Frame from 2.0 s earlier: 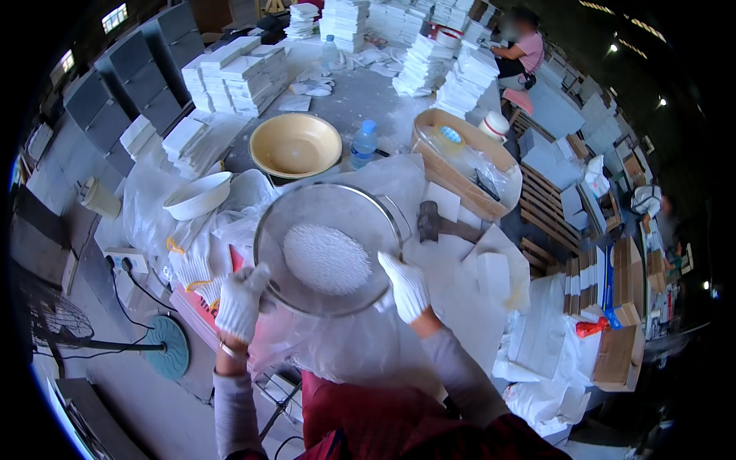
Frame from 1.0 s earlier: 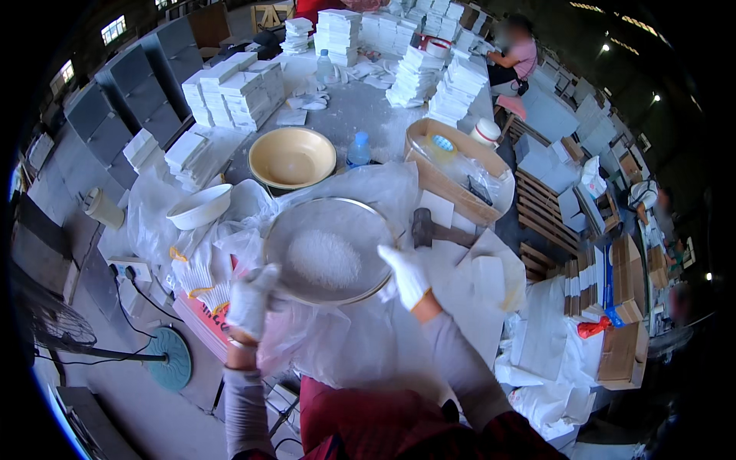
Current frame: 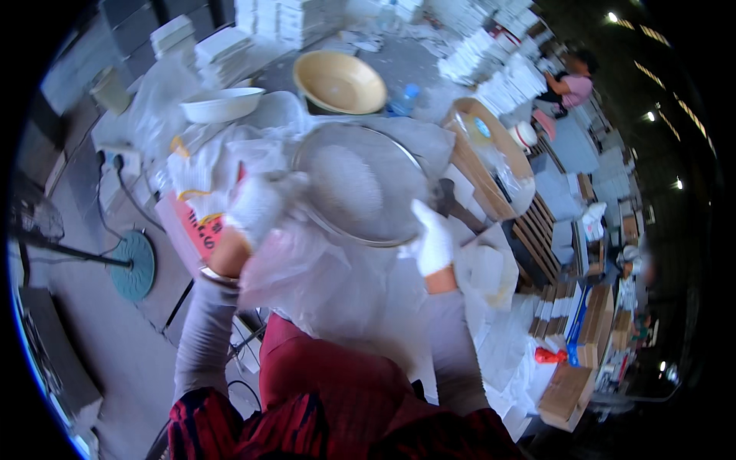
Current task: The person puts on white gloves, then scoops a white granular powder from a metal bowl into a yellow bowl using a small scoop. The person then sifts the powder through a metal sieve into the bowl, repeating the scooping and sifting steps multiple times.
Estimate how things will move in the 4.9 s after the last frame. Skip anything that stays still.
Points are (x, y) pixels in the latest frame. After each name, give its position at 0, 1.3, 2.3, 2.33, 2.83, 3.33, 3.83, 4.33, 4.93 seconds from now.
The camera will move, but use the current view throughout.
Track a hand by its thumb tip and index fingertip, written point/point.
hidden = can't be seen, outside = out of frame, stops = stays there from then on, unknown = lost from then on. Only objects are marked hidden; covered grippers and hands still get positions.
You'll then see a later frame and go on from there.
round metal sieve with white granules: (362, 185) (375, 190) (361, 187) (360, 186) (359, 193) (350, 183) (371, 201) (352, 224) (351, 225)
left hand: (305, 180)/(303, 195) (356, 162)/(338, 184) (305, 193)/(296, 206) (303, 190)/(295, 203) (299, 204)/(294, 222) (289, 213)/(295, 229) (315, 204)/(316, 229) (293, 234)/(282, 238) (254, 255)/(253, 235)
right hand: (418, 207)/(411, 211) (425, 220)/(414, 231) (408, 219)/(399, 220) (406, 218)/(397, 219) (406, 224)/(398, 225) (408, 174)/(404, 192) (430, 198)/(419, 216) (395, 241)/(391, 255) (403, 253)/(401, 254)

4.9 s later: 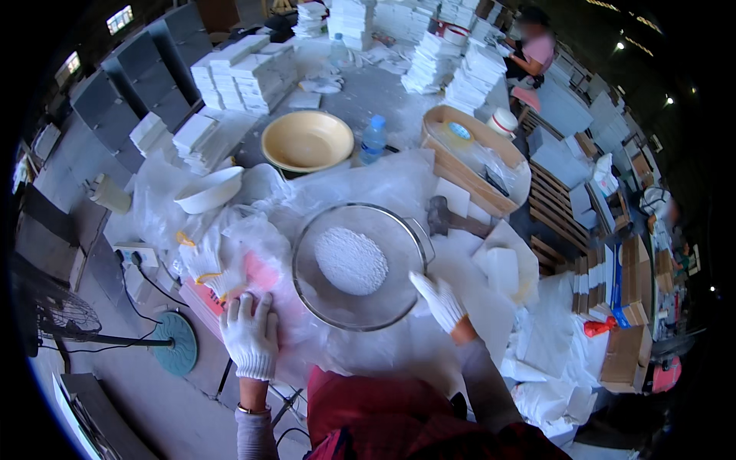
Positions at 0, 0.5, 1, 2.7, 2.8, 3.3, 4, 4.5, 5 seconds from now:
round metal sieve with white granules: (358, 267) (354, 269) (354, 269) (357, 268) (357, 266) (354, 246) (371, 246) (344, 231) (363, 238)
left hand: (272, 319)/(267, 302) (435, 351)/(429, 323) (434, 330)/(412, 327) (312, 288)/(293, 304) (308, 283)/(289, 297) (287, 259)/(282, 274) (300, 262)/(303, 274) (285, 244)/(289, 259) (298, 235)/(299, 253)
right hand: (412, 280)/(412, 280) (400, 262)/(411, 215) (405, 250)/(395, 221) (405, 263)/(403, 266) (406, 267)/(401, 268) (406, 240)/(399, 239) (430, 226)/(420, 225) (417, 216)/(413, 216) (432, 221)/(426, 202)

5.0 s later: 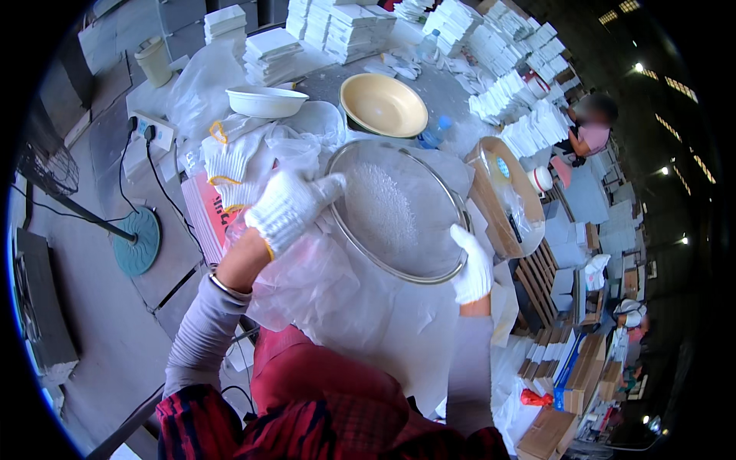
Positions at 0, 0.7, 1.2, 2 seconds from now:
round metal sieve with white granules: (397, 212) (397, 199) (414, 206) (394, 214)
left hand: (340, 180)/(328, 199) (340, 161)/(326, 189) (381, 157)/(361, 184) (347, 271)/(339, 267)
right hand: (458, 226)/(455, 208) (458, 229)/(453, 215) (458, 234)/(449, 219) (442, 257)/(441, 248)

